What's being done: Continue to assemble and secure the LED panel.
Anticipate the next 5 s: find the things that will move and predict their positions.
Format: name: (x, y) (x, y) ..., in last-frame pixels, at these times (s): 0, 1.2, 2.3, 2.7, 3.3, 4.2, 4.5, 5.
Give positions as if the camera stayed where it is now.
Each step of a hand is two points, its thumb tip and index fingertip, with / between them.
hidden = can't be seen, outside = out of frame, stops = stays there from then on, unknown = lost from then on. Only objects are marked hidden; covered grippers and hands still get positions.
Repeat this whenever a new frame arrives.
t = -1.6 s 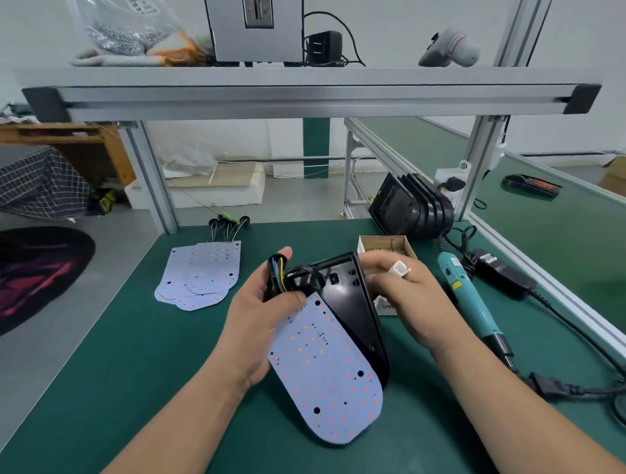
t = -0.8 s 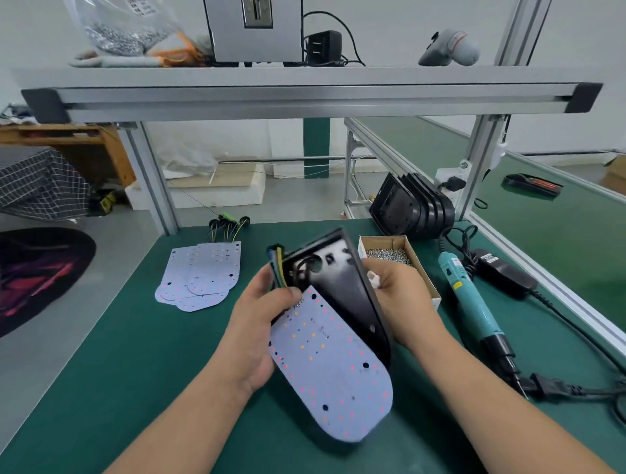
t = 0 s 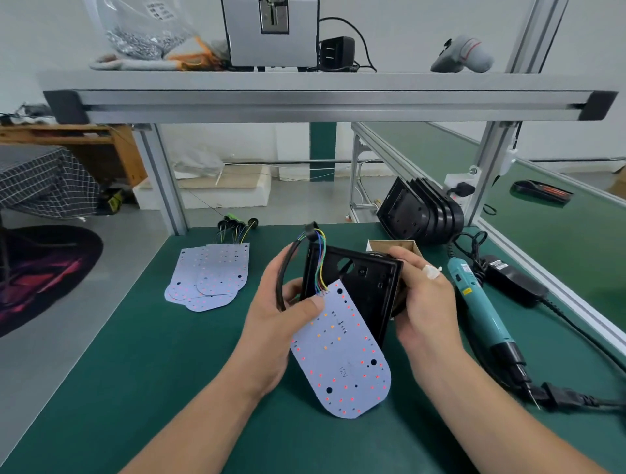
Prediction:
white LED panel with cable: (340, 350) (323, 312) (334, 326) (334, 329) (336, 336) (349, 336) (371, 348) (371, 359)
black plastic lamp housing: (362, 293) (359, 268) (379, 303) (378, 315) (377, 324) (380, 363) (353, 343) (344, 347)
left hand: (322, 302)/(301, 246) (313, 296)/(323, 289) (330, 307)/(325, 277) (338, 312)/(341, 293) (336, 317)/(341, 308) (321, 283)/(337, 308) (347, 307)/(340, 299) (348, 301)/(357, 292)
right hand: (392, 268)/(387, 253) (457, 258)/(462, 244) (357, 291)/(352, 303) (348, 297)/(354, 323) (394, 245)/(375, 240) (345, 266)/(353, 266) (355, 256)/(366, 257) (356, 251)/(352, 237)

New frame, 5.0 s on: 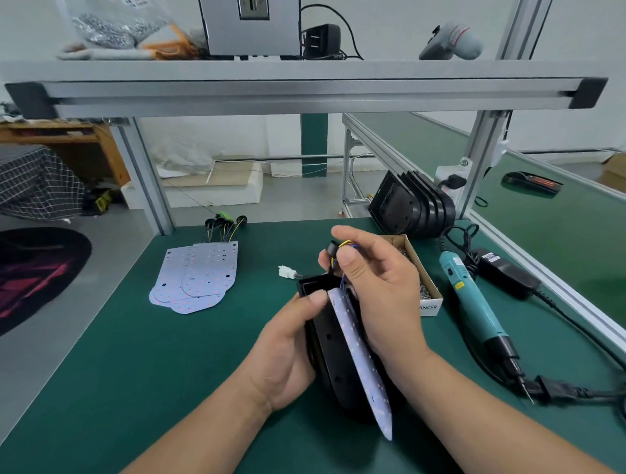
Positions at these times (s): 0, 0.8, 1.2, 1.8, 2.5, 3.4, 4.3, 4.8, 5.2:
white LED panel with cable: (362, 360) (370, 340) (363, 348) (364, 347) (368, 347) (365, 345) (383, 333) (373, 338) (364, 322)
black plastic lamp housing: (335, 347) (314, 289) (307, 289) (318, 297) (323, 295) (321, 293) (337, 306) (340, 301) (333, 293)
left hand: (337, 300)/(347, 290) (310, 278)/(285, 243) (309, 282)/(293, 249) (318, 295)/(303, 243) (324, 290)/(307, 242) (291, 292)/(301, 245) (322, 316)/(323, 314) (334, 312)/(344, 299) (321, 301)/(333, 292)
right hand: (344, 248)/(341, 233) (339, 246)/(333, 227) (314, 269)/(303, 263) (309, 261)/(311, 256) (320, 263)/(315, 257) (337, 240)/(326, 246) (379, 248)/(363, 248) (382, 253)/(372, 243) (368, 287)/(392, 272)

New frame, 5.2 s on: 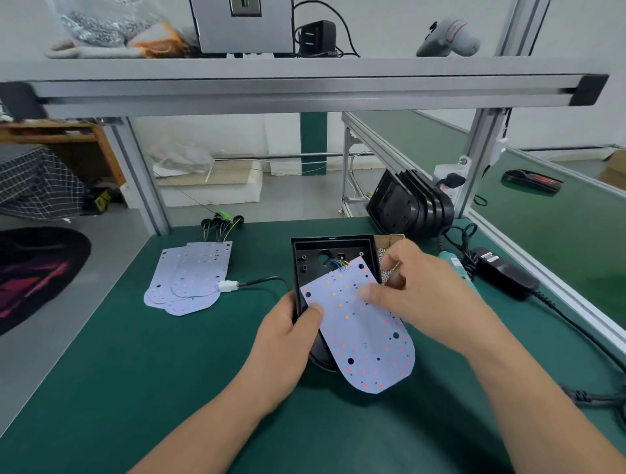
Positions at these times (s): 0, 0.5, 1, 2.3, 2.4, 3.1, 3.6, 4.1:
white LED panel with cable: (359, 324) (360, 306) (339, 297) (335, 322) (334, 321) (334, 335) (325, 337) (315, 338)
black plastic lamp housing: (328, 295) (323, 294) (326, 284) (335, 324) (334, 323) (331, 333) (322, 337) (312, 338)
left hand: (316, 303)/(328, 294) (311, 288)/(320, 290) (321, 290)/(317, 286) (329, 302)/(329, 285) (327, 301)/(326, 284) (317, 293)/(330, 291) (309, 292)/(337, 293) (308, 294)/(324, 292)
right hand: (363, 289)/(388, 274) (379, 275)/(378, 249) (366, 270)/(371, 256) (353, 273)/(354, 254) (352, 272)/(350, 258) (355, 278)/(335, 256) (346, 284)/(330, 282) (349, 273)/(355, 293)

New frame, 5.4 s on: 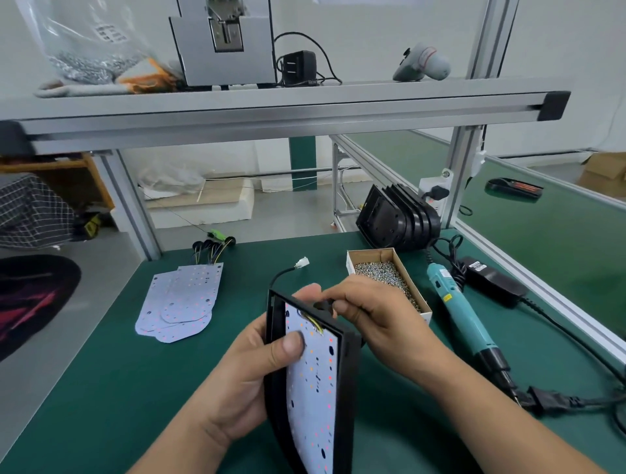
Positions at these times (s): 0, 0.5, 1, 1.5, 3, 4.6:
white LED panel with cable: (311, 386) (303, 377) (298, 385) (285, 388) (292, 375) hidden
black plastic lamp housing: (315, 387) (311, 380) (304, 385) (294, 385) (302, 378) (285, 374)
left hand: (311, 342)/(323, 303) (301, 328)/(321, 322) (291, 361)/(315, 327) (286, 342)/(304, 314) (284, 354)/(309, 298) (291, 328)/(307, 330)
right hand: (336, 297)/(322, 299) (329, 302)/(326, 314) (336, 295)/(329, 302) (344, 293)/(335, 298) (317, 314)/(302, 303) (321, 314)/(309, 296)

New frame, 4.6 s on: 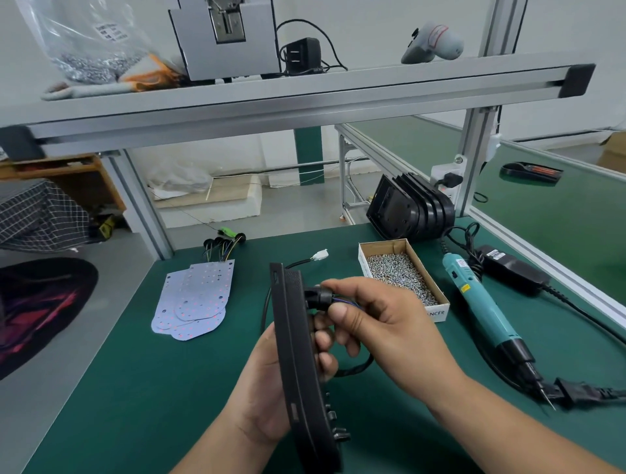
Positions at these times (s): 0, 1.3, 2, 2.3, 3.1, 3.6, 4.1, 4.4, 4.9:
white LED panel with cable: hidden hidden (344, 352) (353, 364) (357, 385) (356, 386) (355, 383) (363, 389) (363, 389)
black plastic lamp housing: (301, 369) (326, 364) (346, 353) (354, 364) (356, 386) (355, 385) (354, 383) (365, 392) (365, 392)
teal electric screwdriver: (486, 313) (486, 313) (486, 313) (486, 313) (486, 313) (493, 323) (497, 308) (515, 275) (502, 277)
left hand: (305, 323)/(321, 325) (327, 319)/(322, 302) (314, 311)/(304, 297) (324, 326)/(328, 310) (333, 337)/(341, 321) (331, 333)/(314, 306) (329, 327)/(298, 295) (332, 291)/(329, 284) (399, 296)/(400, 299)
right hand: (335, 308)/(323, 290) (333, 305)/(331, 294) (339, 295)/(336, 306) (345, 304)/(365, 316) (352, 319)/(346, 322) (444, 281)/(469, 270) (473, 311)/(494, 314) (503, 256)/(479, 259) (492, 258)/(467, 254)

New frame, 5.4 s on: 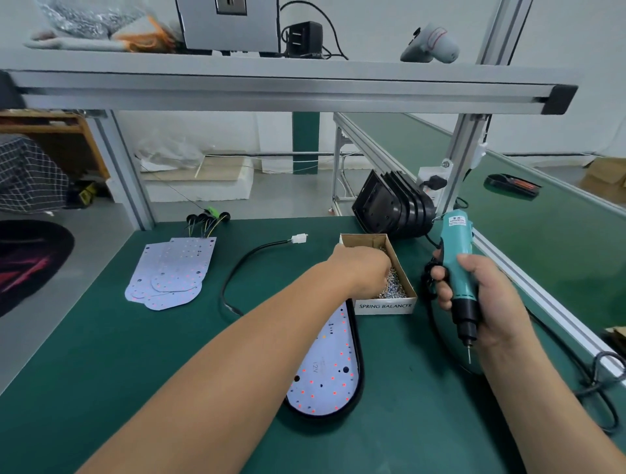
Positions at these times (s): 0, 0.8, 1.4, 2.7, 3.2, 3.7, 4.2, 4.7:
teal electric screwdriver: (461, 276) (471, 269) (410, 250) (428, 253) (431, 249) (436, 248) (425, 248) (414, 258)
left hand: (379, 273)/(377, 282) (301, 261)/(298, 261) (304, 309)/(315, 311) (335, 341)/(341, 346) (334, 339)/(341, 342) (337, 339)/(338, 337) (332, 336)/(337, 328) (307, 305)/(305, 315)
right hand: (455, 258)/(436, 252) (466, 243)/(447, 247) (404, 221)/(394, 219) (411, 227)/(408, 224) (412, 227)/(408, 221) (417, 229)/(413, 224) (404, 226)/(397, 212) (395, 231)/(397, 236)

